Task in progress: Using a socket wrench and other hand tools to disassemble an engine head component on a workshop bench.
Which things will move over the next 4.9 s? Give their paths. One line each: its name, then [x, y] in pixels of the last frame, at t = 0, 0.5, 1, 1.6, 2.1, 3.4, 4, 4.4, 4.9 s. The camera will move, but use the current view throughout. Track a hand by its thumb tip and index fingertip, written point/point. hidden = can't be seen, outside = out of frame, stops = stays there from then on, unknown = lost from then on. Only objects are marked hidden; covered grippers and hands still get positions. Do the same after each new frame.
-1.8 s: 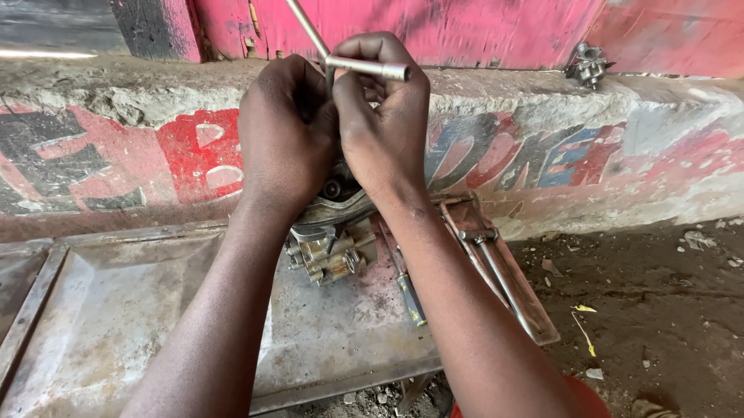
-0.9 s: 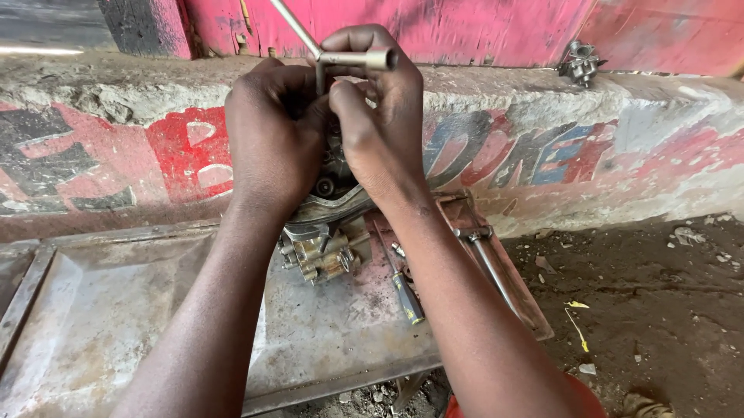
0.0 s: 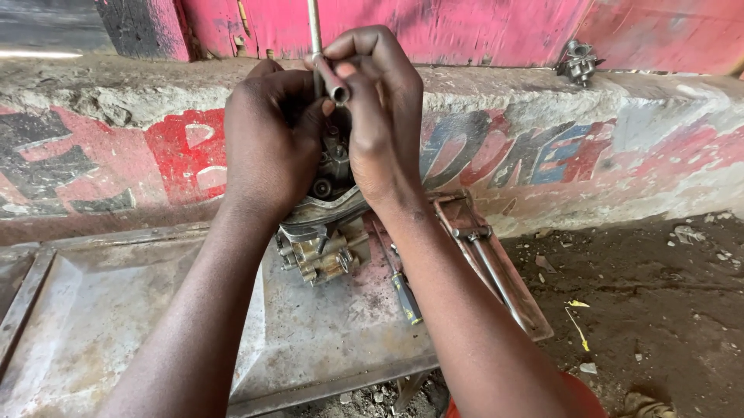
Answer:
Y-shaped metal socket wrench: [319, 60] [333, 67] [326, 62] [323, 55] [320, 50] [320, 56] [324, 57] [329, 57] [319, 56]
left hand: [327, 106]/[328, 106] [330, 105]/[330, 110] [341, 103]/[327, 110] [326, 107]/[321, 99] [324, 99]/[333, 90] [327, 99]/[310, 110] [316, 103]/[320, 99] [327, 102]/[320, 109] [322, 97]/[305, 106]
right hand: [340, 65]/[328, 62] [352, 36]/[312, 68] [333, 45]/[324, 78] [339, 42]/[326, 71] [317, 58]/[313, 57] [306, 69]/[327, 80] [304, 66]/[320, 72] [308, 69]/[315, 85] [304, 71]/[317, 76]

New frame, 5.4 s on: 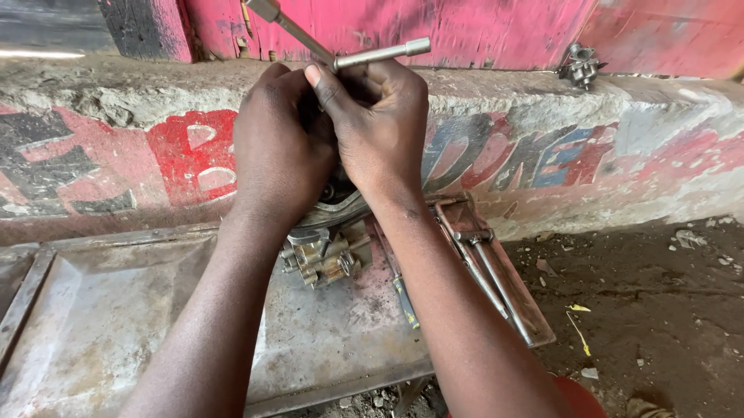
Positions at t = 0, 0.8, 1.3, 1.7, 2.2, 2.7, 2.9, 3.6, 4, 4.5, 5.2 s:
Y-shaped metal socket wrench: [336, 63] [335, 59] [316, 56] [329, 62] [330, 56] [337, 61] [333, 57] [335, 52] [346, 71] [331, 64] [331, 62]
left hand: [328, 105]/[324, 110] [324, 103]/[312, 112] [324, 100]/[328, 108] [324, 98]/[310, 117] [328, 108]/[325, 119] [334, 97]/[320, 115] [327, 100]/[327, 111] [325, 114]/[336, 99] [322, 110]/[307, 112] stops
right hand: [310, 69]/[319, 84] [314, 76]/[334, 85] [316, 85]/[312, 70] [313, 78]/[335, 83] [322, 72]/[308, 71] [317, 71]/[323, 76] [321, 73]/[310, 79] [325, 76]/[316, 78] [310, 75]/[318, 85] [310, 81]/[323, 92] [311, 80]/[322, 93]

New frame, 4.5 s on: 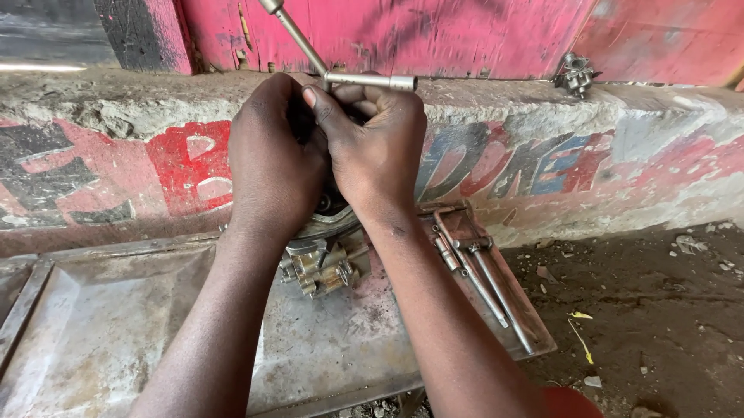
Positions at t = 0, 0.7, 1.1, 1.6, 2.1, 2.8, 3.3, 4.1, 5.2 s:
left hand: [316, 112]/[300, 125] [316, 113]/[303, 127] [323, 113]/[327, 117] [325, 114]/[329, 102] [323, 109]/[310, 121] [326, 112]/[321, 121] [322, 112]/[324, 112] [326, 116]/[329, 105] [321, 107]/[309, 121]
right hand: [306, 93]/[318, 104] [307, 92]/[317, 105] [318, 85]/[307, 88] [319, 86]/[315, 97] [307, 89]/[330, 104] [319, 83]/[308, 86] [312, 91]/[308, 83] [315, 90]/[322, 70] [307, 87]/[322, 96]

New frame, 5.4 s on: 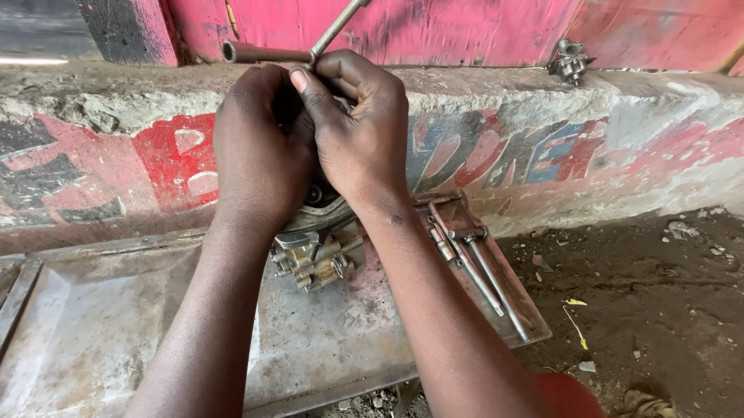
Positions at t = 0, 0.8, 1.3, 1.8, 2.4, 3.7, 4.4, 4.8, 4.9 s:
Y-shaped metal socket wrench: [314, 56] [315, 61] [321, 69] [321, 56] [335, 65] [312, 62] [322, 64] [305, 54] [296, 43]
left hand: [312, 97]/[306, 100] [320, 114]/[303, 115] [323, 115]/[310, 105] [305, 99]/[301, 91] [323, 106]/[319, 99] [313, 96]/[306, 78] [326, 107]/[305, 120] [325, 108]/[311, 122] [304, 111]/[301, 126]
right hand: [296, 75]/[304, 90] [339, 2]/[312, 11] [272, 44]/[301, 52] [280, 72]/[256, 57] [308, 82]/[283, 69] [258, 77]/[255, 53] [290, 9]/[299, 36] [291, 57]/[325, 47] [289, 50]/[288, 56]

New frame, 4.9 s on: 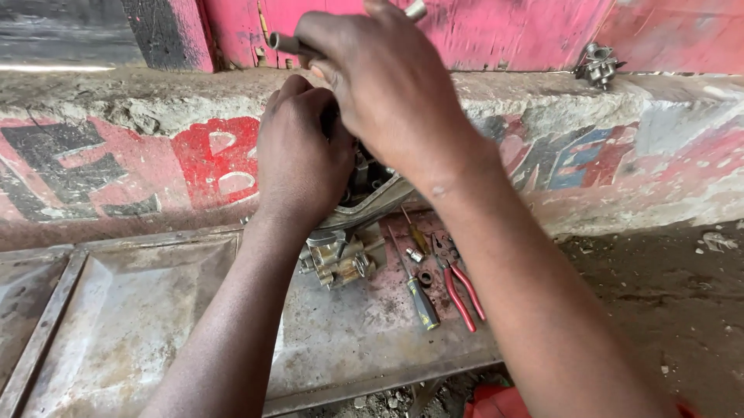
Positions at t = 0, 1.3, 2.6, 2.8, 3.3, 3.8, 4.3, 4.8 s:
Y-shaped metal socket wrench: [331, 58] [339, 55] [362, 78] [357, 79] [351, 101] [359, 82] [327, 69] [352, 78]
left hand: [335, 119]/[332, 134] [347, 121]/[343, 119] [356, 117]/[342, 123] [355, 118]/[336, 124] [352, 109]/[324, 126] [358, 117]/[344, 120] [344, 121]/[348, 124] [357, 114]/[349, 118]
right hand: [326, 65]/[325, 71] [357, 66]/[336, 52] [379, 33]/[359, 23] [321, 83]/[344, 58] [344, 116]/[318, 112] [346, 49]/[321, 31] [345, 78]/[316, 92] [363, 23]/[355, 38]

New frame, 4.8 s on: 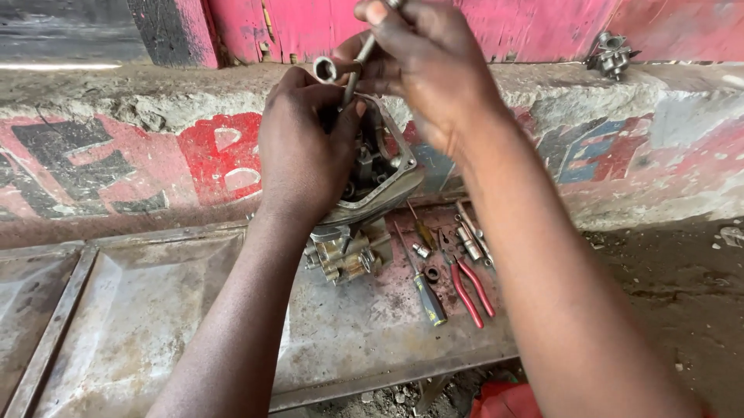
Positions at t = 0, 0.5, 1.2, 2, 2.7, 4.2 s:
Y-shaped metal socket wrench: [357, 66] [342, 49] [352, 77] [350, 85] [354, 73] [361, 88]
left hand: [362, 105]/[354, 108] [346, 108]/[326, 138] [362, 110]/[360, 88] [348, 100]/[332, 116] [365, 107]/[326, 115] [366, 109]/[356, 113]
right hand: [368, 8]/[360, 24] [327, 51]/[307, 54] [353, 25]/[353, 42] [315, 92]/[315, 95] [321, 41]/[329, 94] [348, 55]/[337, 68]

